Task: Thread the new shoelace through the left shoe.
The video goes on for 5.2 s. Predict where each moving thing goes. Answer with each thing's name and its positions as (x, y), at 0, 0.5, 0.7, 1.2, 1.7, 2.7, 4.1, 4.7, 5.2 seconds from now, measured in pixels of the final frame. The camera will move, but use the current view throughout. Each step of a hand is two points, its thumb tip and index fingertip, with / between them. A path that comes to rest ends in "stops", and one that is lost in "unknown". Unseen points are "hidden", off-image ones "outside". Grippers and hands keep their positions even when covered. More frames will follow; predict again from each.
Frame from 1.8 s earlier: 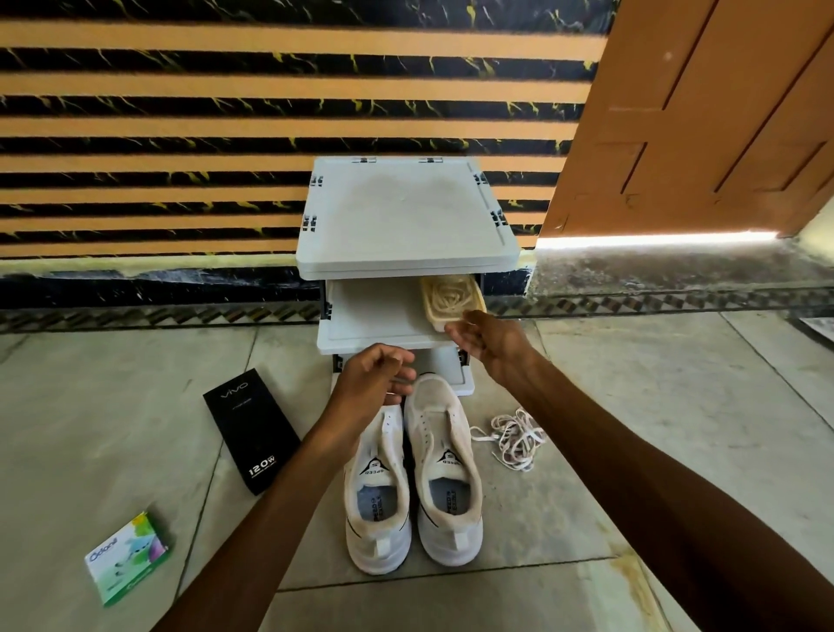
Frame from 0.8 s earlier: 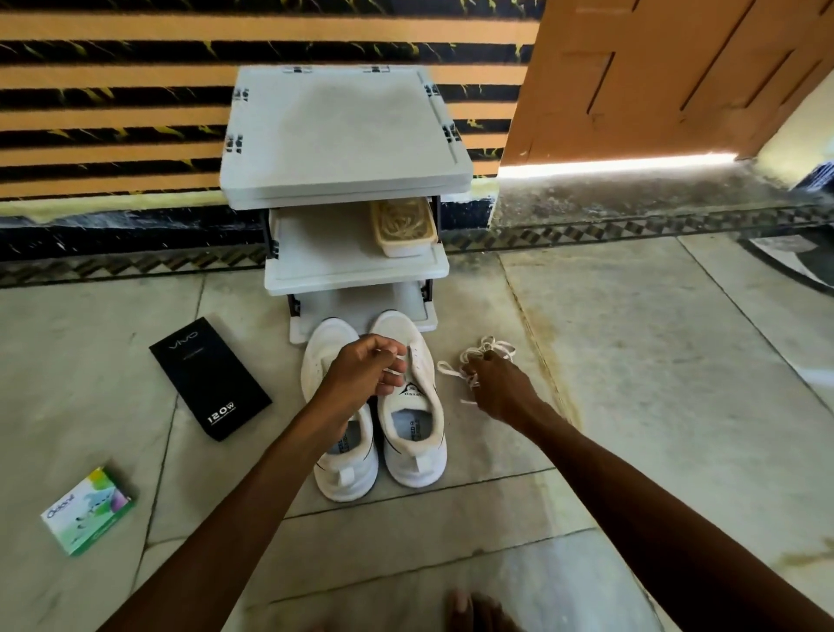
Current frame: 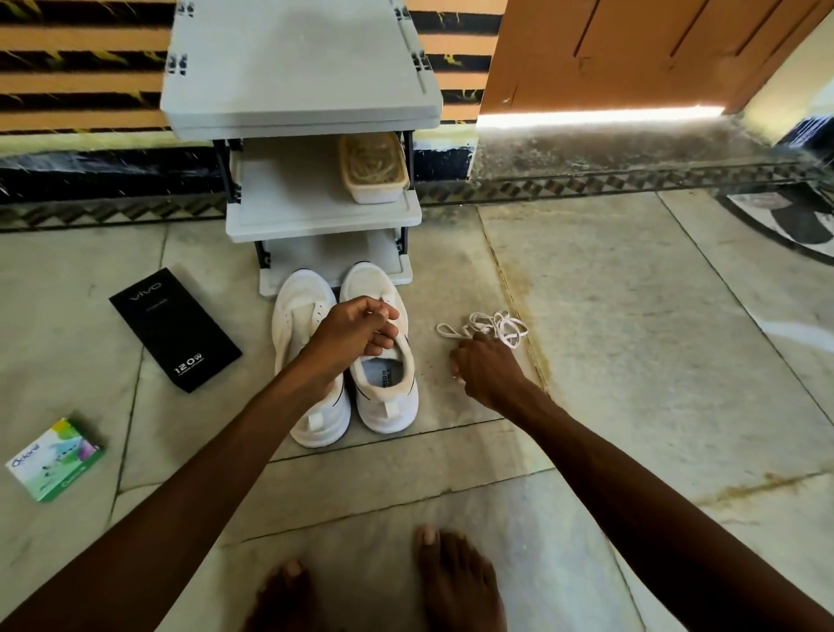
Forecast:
white shoelace: (480, 331) (445, 360) (443, 359) (439, 361) (440, 342) (435, 341) (467, 247) (416, 328) (406, 286)
left hand: (381, 312)/(396, 319) (414, 326)/(412, 321) (413, 318)/(410, 314) (407, 325)/(407, 325) (370, 283)/(377, 289) (412, 304)/(423, 285) (391, 274)/(397, 257) (407, 291)/(421, 283) (393, 278)/(395, 278)
right hand: (467, 372)/(457, 368) (435, 335)/(431, 335) (422, 330)/(424, 327) (412, 329)/(419, 315) (470, 316)/(451, 321) (435, 309)/(429, 327) (505, 280)/(493, 294) (420, 297)/(423, 319) (438, 299)/(442, 318)

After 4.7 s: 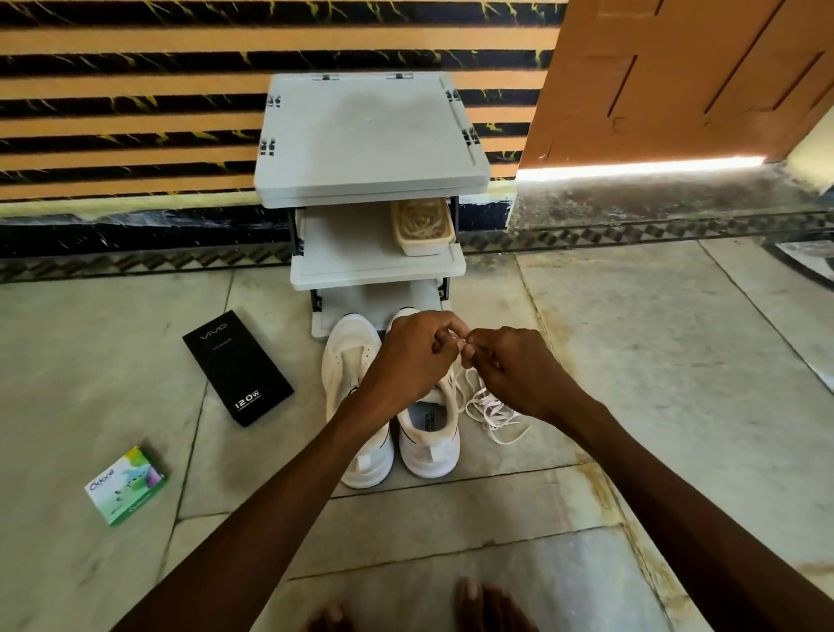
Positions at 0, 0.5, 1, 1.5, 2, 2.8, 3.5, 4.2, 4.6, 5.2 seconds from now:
white shoelace: (469, 378) (460, 337) (483, 347) (457, 347) (458, 335) (470, 335) (461, 325) (455, 292) (454, 347) (451, 344)
left hand: (455, 340)/(468, 333) (443, 328)/(445, 328) (435, 339)/(439, 339) (449, 337)/(456, 327) (442, 335)/(449, 334) (417, 303)/(433, 299) (441, 313)/(446, 317) (392, 287)/(406, 273) (449, 338)/(467, 336) (439, 336)/(448, 344)
right hand: (467, 346)/(470, 367) (483, 347)/(486, 365) (533, 349)/(527, 370) (468, 328)/(467, 354) (479, 338)/(481, 351) (523, 337)/(518, 360) (483, 338)/(484, 361) (485, 352)/(474, 375) (463, 348)/(449, 371) (469, 350)/(452, 373)

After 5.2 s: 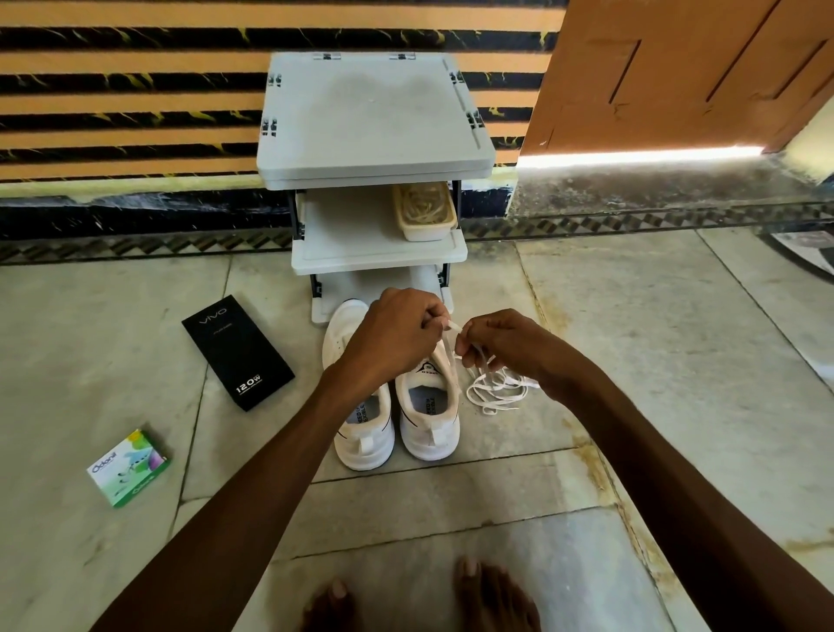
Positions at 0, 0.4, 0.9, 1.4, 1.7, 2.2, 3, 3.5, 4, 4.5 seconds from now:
white shoelace: (453, 328) (444, 312) (433, 315) (437, 309) (441, 310) (440, 307) (436, 320) (422, 315) (408, 320) (395, 327)
left hand: (442, 320)/(450, 328) (408, 290)/(416, 293) (411, 292)/(419, 279) (430, 299)/(432, 295) (443, 302)/(439, 285) (433, 298)/(436, 286) (436, 296)/(439, 294) (393, 286)/(392, 293) (338, 302)/(348, 304) (299, 322)/(305, 322)
right hand: (471, 334)/(454, 356) (481, 327)/(462, 342) (492, 295)/(480, 289) (462, 292)/(451, 289) (447, 299)/(445, 291) (452, 292)/(445, 285) (436, 296)/(436, 328) (436, 313)/(442, 345) (438, 316)/(443, 353) (428, 318)/(436, 357)

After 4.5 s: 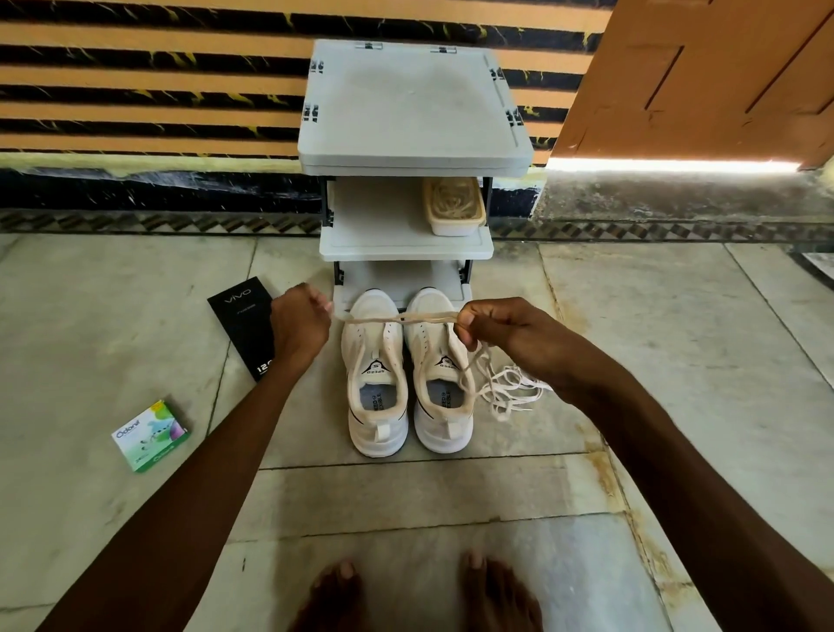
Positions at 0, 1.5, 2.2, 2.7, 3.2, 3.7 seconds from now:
white shoelace: (420, 318) (463, 346) (418, 314) (452, 322) (465, 327) (464, 308)
left hand: (323, 307)/(329, 307) (460, 321)/(467, 317) (335, 310)/(337, 313) (401, 308)/(411, 296) (460, 325)/(476, 322) (440, 299)/(442, 301)
right hand: (457, 311)/(464, 349) (466, 321)/(464, 353) (472, 306)/(477, 342) (468, 308)/(470, 345) (466, 311)/(466, 347) (489, 312)/(485, 343)

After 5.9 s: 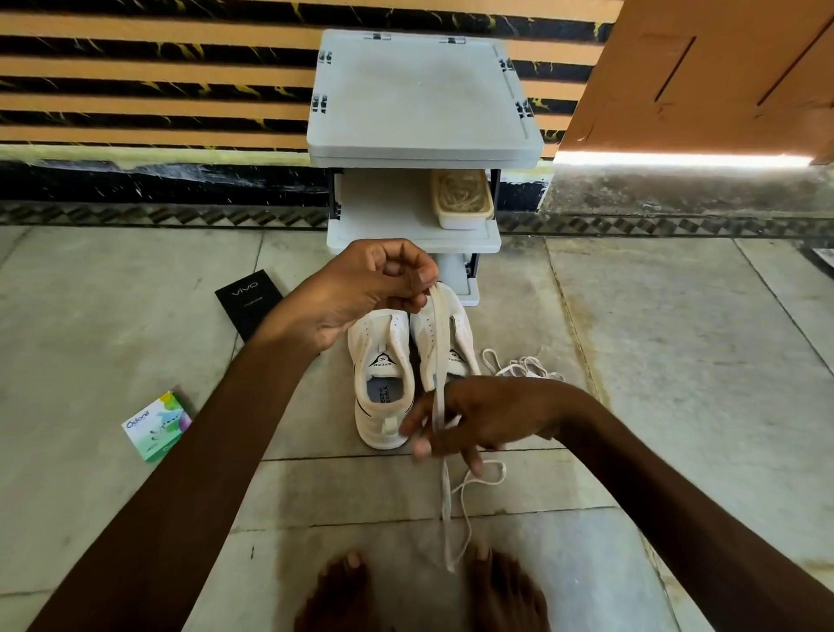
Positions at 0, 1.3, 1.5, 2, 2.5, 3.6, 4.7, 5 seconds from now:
white shoelace: (442, 424) (445, 483) (443, 483) (441, 488) stops
white sneaker: (382, 364) (382, 364) (381, 384) (377, 430) stops
left hand: (435, 280)/(435, 277) (377, 341)/(365, 325) (361, 361)/(358, 346) (358, 389)/(359, 382) (352, 392)/(353, 386) stops
right hand: (419, 448)/(409, 445) (423, 356)/(426, 358) (415, 366)/(418, 370) (377, 379)/(382, 386) (367, 377)/(373, 377) (363, 398)/(366, 389) (369, 389)/(367, 393) (372, 383)/(371, 381)

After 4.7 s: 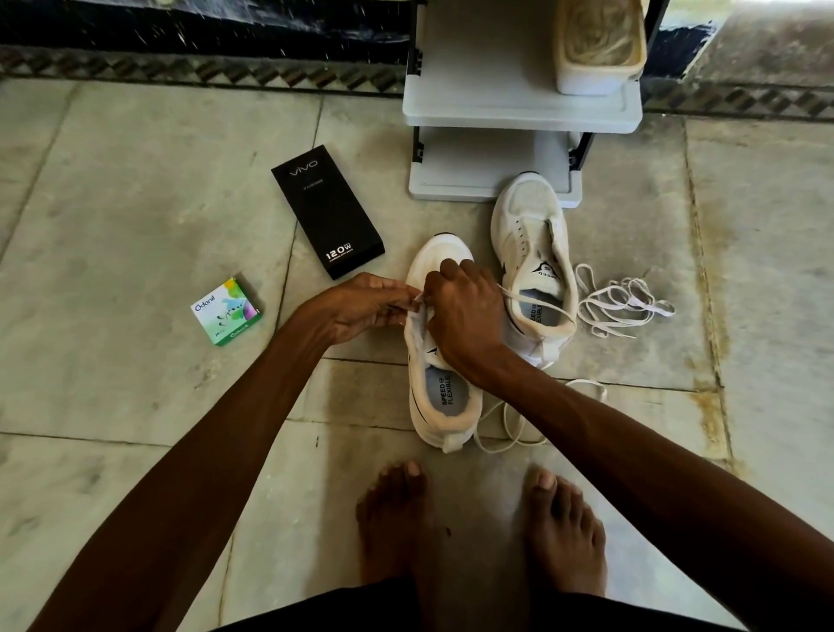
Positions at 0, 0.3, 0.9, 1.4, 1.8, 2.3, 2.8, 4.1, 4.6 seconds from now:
white shoelace: (508, 420) (510, 419) (516, 420) (517, 419) (523, 421) (522, 407) (533, 403) stops
white sneaker: (536, 267) (536, 267) (536, 267) (536, 267) (536, 267) (538, 275) (563, 276) (571, 272) (571, 272)
left hand: (416, 299)/(425, 297) (417, 299)/(425, 298) (416, 298)/(423, 299) (418, 299)/(421, 295) (437, 297)/(423, 290) (437, 297)/(420, 291) (434, 297)/(419, 289) stops
right hand: (441, 299)/(438, 302) (445, 293)/(443, 290) (428, 297)/(425, 281) (445, 292)/(436, 280) (482, 304)/(475, 285) (498, 276)/(492, 258) (534, 289)/(521, 255) (443, 294)/(440, 292) (441, 291)/(443, 295)

